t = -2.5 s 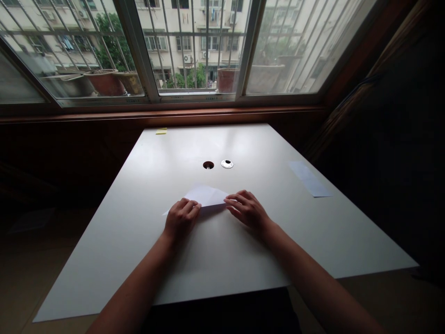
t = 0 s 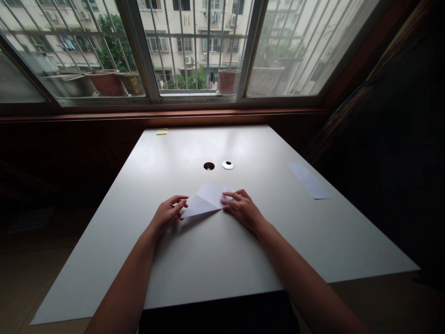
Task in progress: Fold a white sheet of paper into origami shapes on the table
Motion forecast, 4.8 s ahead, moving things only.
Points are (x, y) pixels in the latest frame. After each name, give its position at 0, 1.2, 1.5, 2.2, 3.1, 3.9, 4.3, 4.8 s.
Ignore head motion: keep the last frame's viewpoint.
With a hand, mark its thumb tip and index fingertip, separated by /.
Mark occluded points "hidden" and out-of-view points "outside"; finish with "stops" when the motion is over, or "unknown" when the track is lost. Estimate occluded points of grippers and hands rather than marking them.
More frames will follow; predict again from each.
white square origami paper: (207, 200) (208, 203) (205, 198) (207, 199) (209, 206) (216, 210) (217, 213) (216, 205)
left hand: (186, 201)/(189, 199) (190, 207)/(194, 197) (190, 207)/(192, 193) (207, 222)/(217, 207) (203, 219)/(213, 213) (190, 226)/(207, 211) (196, 225)/(210, 217) (199, 216)/(203, 217)
right hand: (225, 208)/(221, 202) (226, 207)/(222, 207) (224, 209)/(216, 206) (224, 214)/(213, 211) (239, 203)/(225, 195) (243, 208)/(230, 199) (235, 217)/(222, 213) (240, 217)/(229, 215)

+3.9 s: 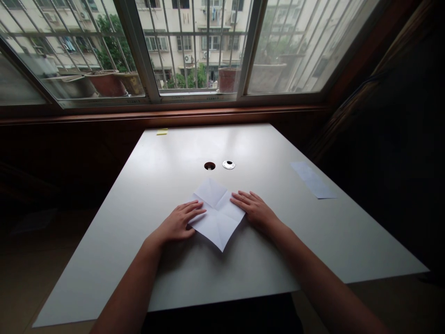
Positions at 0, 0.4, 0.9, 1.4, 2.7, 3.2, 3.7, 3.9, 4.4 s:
left hand: (190, 228)/(207, 212) (196, 226)/(210, 218) (198, 218)/(203, 219) (197, 215)/(196, 219) (198, 215)/(201, 199) (196, 207)/(199, 195) (208, 197)/(206, 187) (214, 192)/(208, 182) (222, 195)/(216, 183)
right hand: (244, 209)/(230, 200) (236, 219)/(223, 214) (241, 219)/(230, 217) (236, 209)/(242, 217) (222, 199)/(219, 191) (225, 197)/(223, 190) (227, 197)/(224, 190) (227, 198)/(224, 191) (230, 201)/(225, 196)

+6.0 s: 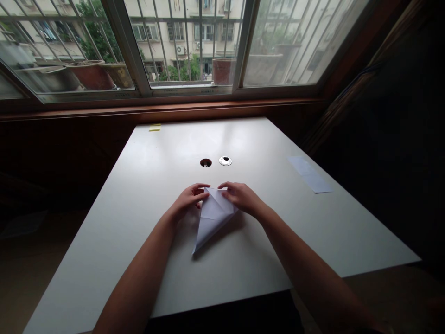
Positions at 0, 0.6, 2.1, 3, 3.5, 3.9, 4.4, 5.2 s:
white square origami paper: (213, 213) (213, 213) (212, 214) (211, 193) (211, 193) (212, 192) (220, 188) (224, 187)
left hand: (210, 194)/(211, 187) (209, 191)/(209, 188) (208, 191)/(209, 189) (194, 182)/(194, 183) (194, 182)/(193, 182) (194, 182)/(193, 183) (199, 184)/(199, 184) (204, 187)/(202, 180)
right hand: (225, 194)/(219, 190) (223, 194)/(218, 190) (222, 193)/(216, 188) (232, 183)/(241, 170) (219, 188)/(220, 182) (221, 188)/(223, 180) (227, 183)/(231, 175) (233, 183)/(236, 175)

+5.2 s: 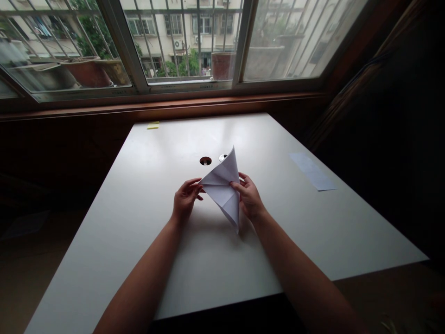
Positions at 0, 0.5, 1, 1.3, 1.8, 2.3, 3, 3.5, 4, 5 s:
white square origami paper: (223, 186) (225, 187) (225, 187) (225, 187) (222, 187) (220, 187) (217, 185) (215, 184) (212, 182) (207, 179)
left hand: (202, 187)/(201, 180) (205, 190)/(204, 183) (205, 190)/(203, 183) (205, 189)/(203, 184) (206, 191)/(204, 183) (205, 190)/(203, 196) (202, 189)/(200, 195) (200, 188)/(198, 193) (197, 186)/(196, 191) (193, 184)/(191, 188)
right hand: (233, 182)/(236, 174) (230, 185)/(233, 175) (230, 186)/(231, 177) (229, 185)/(231, 177) (230, 184)/(233, 174) (231, 183)/(233, 172) (230, 184)/(228, 186) (231, 184)/(230, 187) (227, 196)/(227, 195) (233, 200)/(229, 197)

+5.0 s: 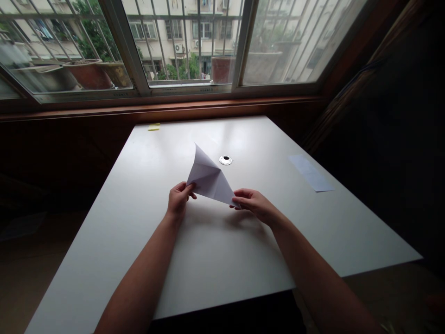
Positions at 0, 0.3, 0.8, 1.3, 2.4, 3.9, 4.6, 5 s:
white square origami paper: (209, 179) (208, 178) (207, 177) (215, 183) (214, 186) (225, 210) (217, 199) (216, 198)
left hand: (195, 184)/(194, 188) (195, 184)/(193, 188) (193, 184)/(190, 188) (200, 188)/(198, 192) (198, 188)/(196, 192) (210, 203)/(205, 206) (202, 187)/(196, 193) (199, 186)/(196, 191)
right hand: (235, 199)/(230, 197) (237, 203)/(234, 199) (245, 201)/(242, 197) (224, 190)/(219, 186) (241, 203)/(237, 190) (226, 196)/(225, 183) (223, 187)/(229, 178) (223, 187)/(229, 177)

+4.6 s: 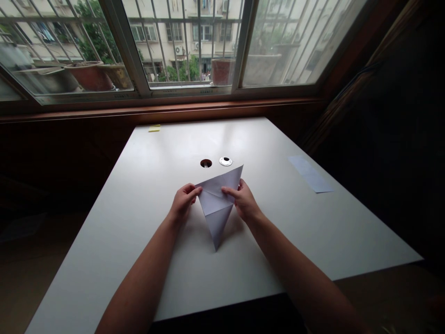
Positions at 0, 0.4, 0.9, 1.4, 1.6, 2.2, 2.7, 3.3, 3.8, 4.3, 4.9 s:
white square origami paper: (218, 199) (216, 199) (216, 200) (216, 200) (216, 200) (220, 193) (213, 198) (209, 197) (209, 196) (211, 198) (212, 200)
left hand: (202, 188)/(197, 194) (200, 187)/(197, 192) (197, 185)/(196, 189) (197, 185)/(196, 187) (197, 185)/(197, 189) (212, 199)/(214, 197) (211, 193)/(212, 192) (205, 189)/(206, 189) (205, 190)/(205, 189) (206, 192)/(206, 191) (207, 193)/(206, 194)
right hand: (224, 188)/(229, 179) (223, 188)/(229, 178) (223, 188)/(229, 179) (224, 188)/(229, 179) (224, 187)/(230, 179) (228, 184)/(235, 177) (222, 188)/(229, 181) (220, 198)/(222, 192) (223, 194)/(226, 188) (227, 189)/(230, 184) (235, 182)/(240, 178)

